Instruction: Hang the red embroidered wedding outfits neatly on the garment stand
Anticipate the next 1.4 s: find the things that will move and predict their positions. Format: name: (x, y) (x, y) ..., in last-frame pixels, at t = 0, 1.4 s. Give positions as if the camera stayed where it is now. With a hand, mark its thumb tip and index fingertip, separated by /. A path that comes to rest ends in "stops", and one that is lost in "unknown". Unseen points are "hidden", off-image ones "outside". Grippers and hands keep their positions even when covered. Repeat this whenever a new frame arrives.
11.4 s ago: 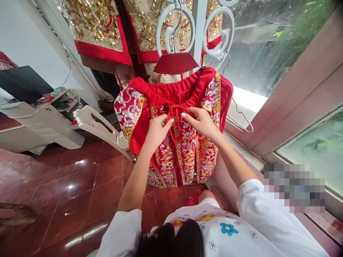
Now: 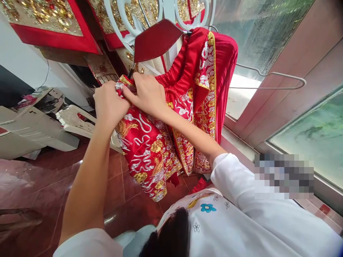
left hand: (126, 93)/(122, 94) (125, 107)/(120, 103)
right hand: (124, 82)/(135, 85) (191, 31)/(201, 44)

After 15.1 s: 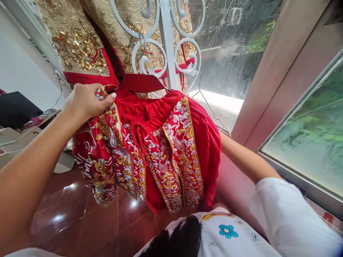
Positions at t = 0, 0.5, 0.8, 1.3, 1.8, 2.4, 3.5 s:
red embroidered wedding outfit on hanger: (147, 146) (144, 146) (143, 141) (149, 141) (161, 146) (175, 147) (158, 142)
left hand: (113, 96)/(107, 93) (107, 95)/(100, 94) (107, 97)/(98, 96) (109, 98)/(104, 101) (200, 116)/(197, 97) (161, 115)/(152, 116) unknown

